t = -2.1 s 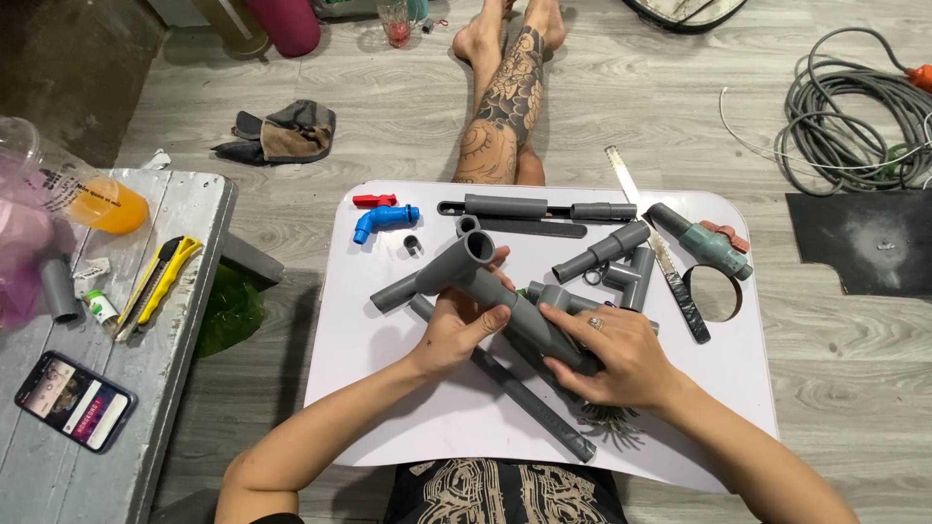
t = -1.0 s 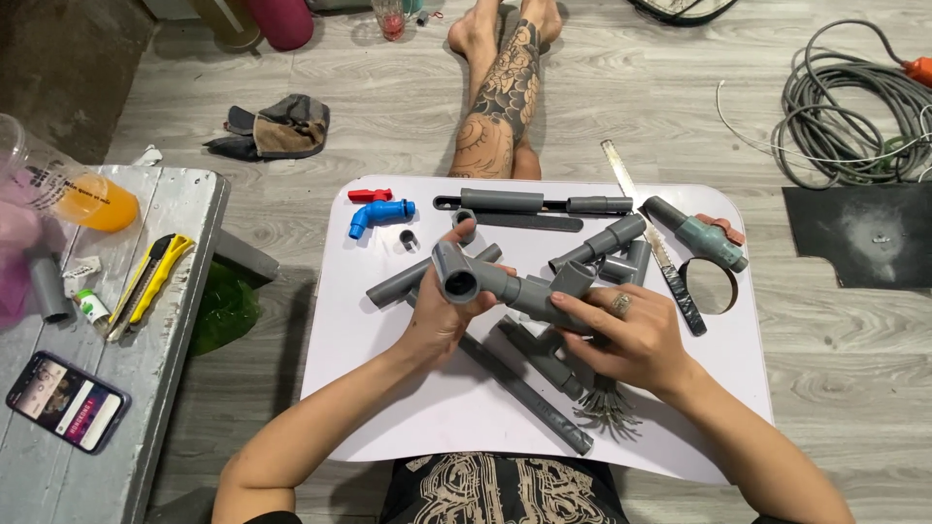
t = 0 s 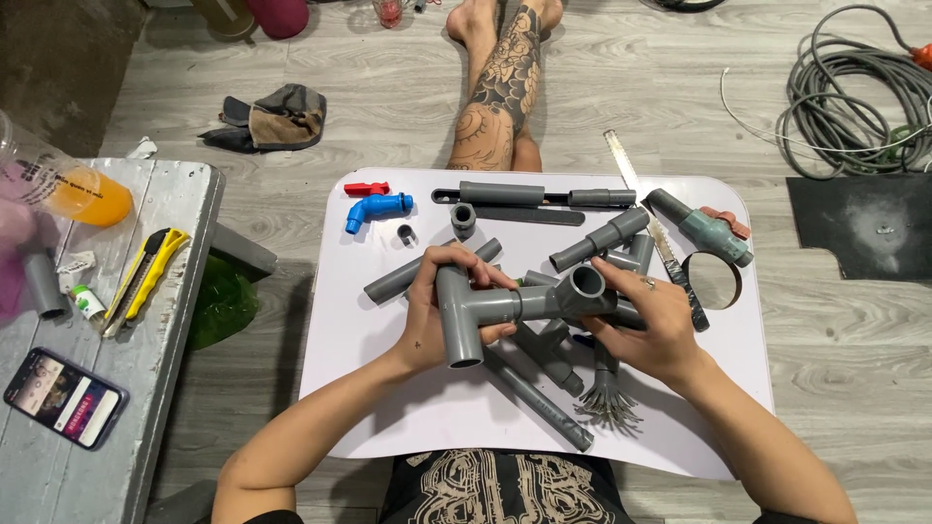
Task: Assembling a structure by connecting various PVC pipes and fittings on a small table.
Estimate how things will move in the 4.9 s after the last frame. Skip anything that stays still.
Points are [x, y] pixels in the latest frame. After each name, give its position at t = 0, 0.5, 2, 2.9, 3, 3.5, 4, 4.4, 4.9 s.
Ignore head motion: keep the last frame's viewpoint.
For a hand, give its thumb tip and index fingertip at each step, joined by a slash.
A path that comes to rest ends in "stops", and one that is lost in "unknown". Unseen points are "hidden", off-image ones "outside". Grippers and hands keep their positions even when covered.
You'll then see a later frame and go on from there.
gray PVC double-tee assembly: [518, 303] [534, 316] [528, 301] [530, 301] [531, 300] [529, 303] [530, 305] [529, 304] [537, 321]
left hand: [514, 326]/[471, 266] [525, 344]/[473, 225] [534, 324]/[503, 276] [526, 325]/[508, 276] [527, 325]/[507, 277] [537, 325]/[505, 280] [539, 328]/[506, 281] [540, 326]/[507, 280] [543, 341]/[514, 298]
right hand: [583, 303]/[593, 258] [567, 336]/[571, 299] [572, 317]/[569, 301] [583, 323]/[567, 305] [583, 323]/[567, 305] [571, 322]/[564, 304] [567, 322]/[561, 302] [567, 318]/[560, 300] [555, 331]/[547, 301]

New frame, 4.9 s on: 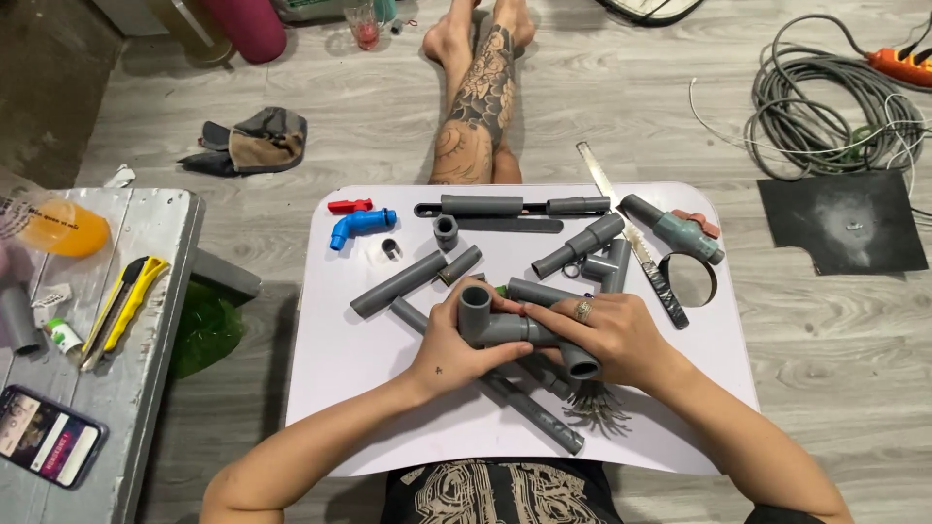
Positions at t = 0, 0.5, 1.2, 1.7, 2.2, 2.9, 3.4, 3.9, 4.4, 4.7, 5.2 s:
gray PVC double-tee assembly: [524, 329] [527, 333] [526, 330] [528, 332] [528, 331] [526, 332] [545, 302] [539, 323] [655, 225] [665, 205] [644, 212]
left hand: [530, 349]/[500, 307] [535, 349]/[501, 308] [537, 350]/[502, 304] [538, 352]/[501, 315] [538, 353]/[500, 319] [534, 353]/[496, 315] [516, 328]/[490, 261] [515, 343]/[501, 296] [445, 262]/[451, 246] [443, 257]/[434, 209] [450, 268]/[441, 220]
right hand: [542, 338]/[532, 309] [542, 343]/[531, 311] [541, 343]/[529, 312] [545, 345]/[532, 312] [546, 344]/[532, 314] [542, 344]/[529, 312] [561, 318]/[559, 285] [555, 332]/[549, 302] [675, 278]/[658, 214] [671, 265]/[660, 198] [656, 268]/[644, 205]

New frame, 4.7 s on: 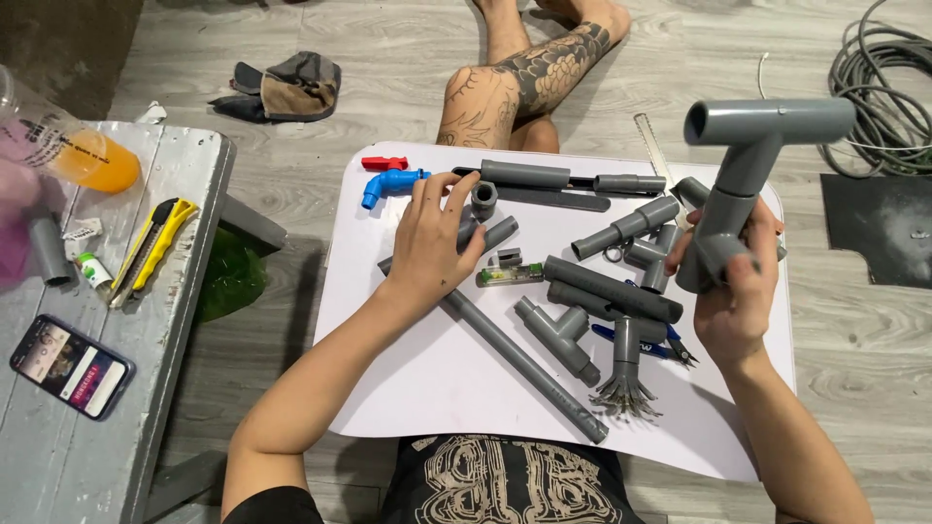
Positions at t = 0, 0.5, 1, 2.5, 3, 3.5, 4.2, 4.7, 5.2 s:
gray PVC double-tee assembly: [735, 192] [707, 198] [757, 209] [718, 205] [723, 201] [708, 207] [713, 202] [727, 203] [717, 211]
straight gray PVC pipe: [612, 290] [612, 290] [612, 290] [612, 290] [612, 290] [612, 290] [651, 297] [610, 265] [526, 324]
left hand: [479, 227]/[475, 174] [485, 239]/[480, 187] [517, 255]/[514, 242] [458, 244]/[455, 223] [460, 239]/[459, 220] [546, 277]/[565, 260] [555, 274]/[567, 258] [489, 232]/[505, 207] [512, 265]/[514, 249]
right hand: [735, 261]/[728, 185] [715, 261]/[706, 190] [758, 280]/[742, 180] [703, 262]/[708, 193] [706, 257]/[716, 188] [689, 261]/[702, 197] [690, 257]/[703, 191] [710, 261]/[714, 185] [740, 228]/[698, 191]

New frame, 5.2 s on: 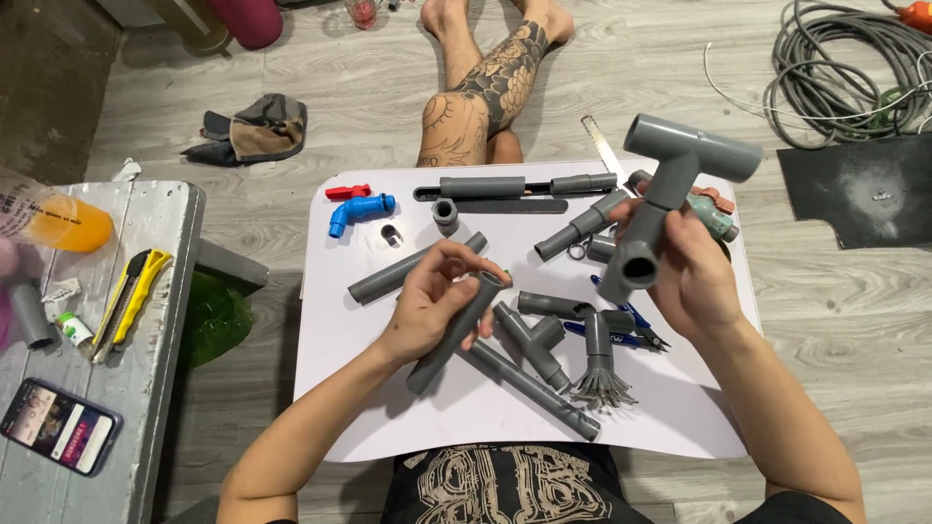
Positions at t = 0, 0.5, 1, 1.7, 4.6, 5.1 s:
gray PVC double-tee assembly: [658, 201] [617, 268] [621, 276] [588, 295] [557, 261] [567, 266]
straight gray PVC pipe: [454, 332] [462, 295] [445, 297] [441, 309] [407, 297] [417, 300]
left hand: [470, 276]/[472, 260] [495, 297]/[503, 278] [494, 298]/[499, 281] [512, 321]/[509, 268] [492, 290]/[463, 260] [498, 291]/[470, 261]
right hand: [679, 215]/[640, 184] [589, 291]/[629, 247] [596, 305]/[635, 256] [562, 328]/[595, 276] unknown

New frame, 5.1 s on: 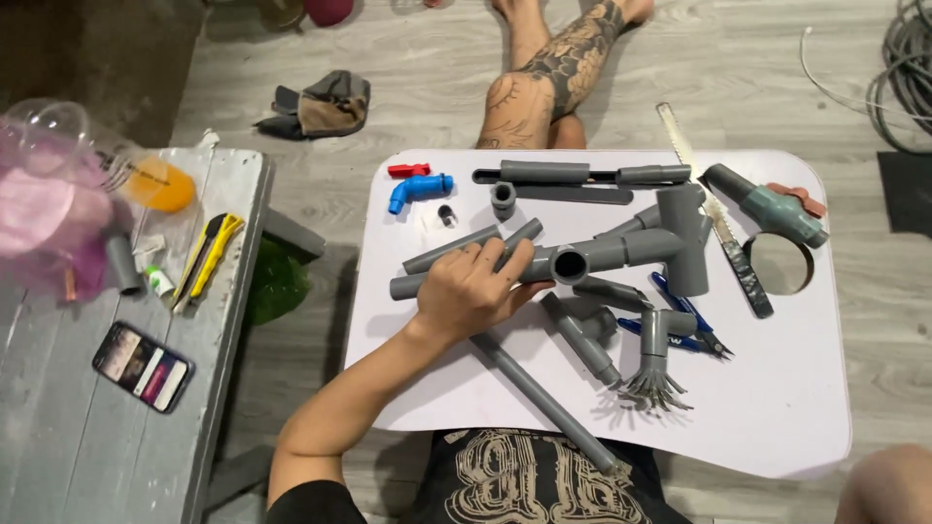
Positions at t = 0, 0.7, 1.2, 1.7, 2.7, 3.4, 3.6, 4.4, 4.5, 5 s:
gray PVC double-tee assembly: [623, 250] [622, 246] [619, 273] [612, 273] [755, 182] [738, 204] [704, 221] [572, 116] [539, 100] [400, 70]
straight gray PVC pipe: [463, 278] [467, 272] [468, 281] [465, 283] [613, 158] [568, 214] [546, 246] [496, 245] [487, 242] [450, 244]
left hand: [547, 273]/[520, 241] [548, 266]/[525, 228] [551, 279]/[543, 238] [549, 281]/[562, 239] [481, 249]/[470, 227] [502, 253]/[488, 198] [539, 270]/[521, 220] [495, 246]/[514, 223] [477, 237]/[503, 212] [445, 232]/[444, 190]

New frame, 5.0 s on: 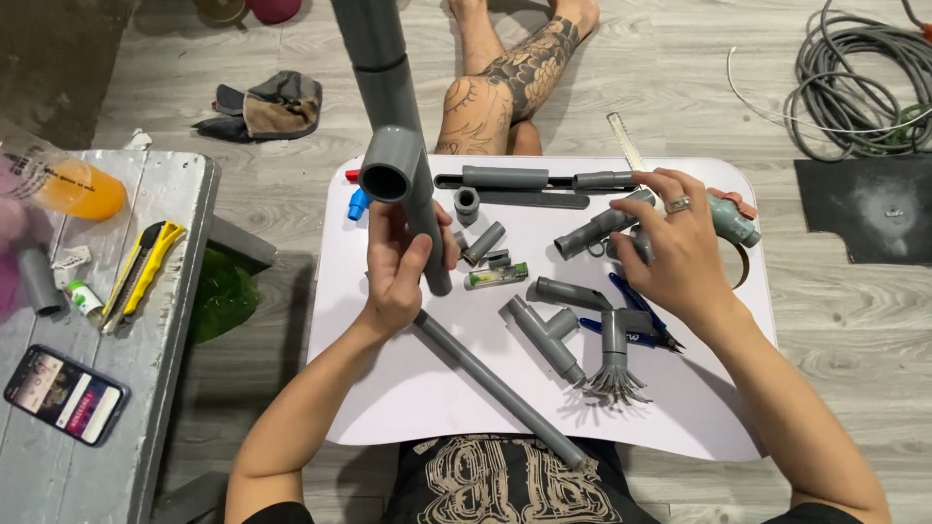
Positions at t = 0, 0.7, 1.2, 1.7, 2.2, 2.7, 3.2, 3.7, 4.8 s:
gray PVC double-tee assembly: [382, 67] [472, 109] [581, 204] [602, 288] [604, 293] [607, 287] [611, 274] [617, 274] [610, 266]
straight gray PVC pipe: [428, 247] [438, 248] [457, 249] [457, 272] [453, 278] [455, 279] [456, 280] [460, 281] [453, 269]
gray PVC pipe with flattened end: [505, 178] [520, 168] [741, 166] [711, 174] [702, 186] [690, 189] [682, 174] [687, 174] [688, 158]
left hand: [423, 235]/[423, 192] [455, 249]/[450, 208] [486, 255]/[471, 222] [495, 286]/[500, 256] [497, 287]/[502, 259] [500, 286]/[505, 258] [501, 284]/[510, 255] [504, 287]/[510, 262] [500, 276]/[507, 244]
right hand: [614, 232]/[612, 203] [542, 186]/[535, 159] [702, 204]/[697, 167] [685, 217]/[671, 179] [678, 223]/[661, 205] [658, 232]/[643, 225] [680, 209]/[649, 204] [684, 214]/[659, 212] [705, 223]/[648, 199]

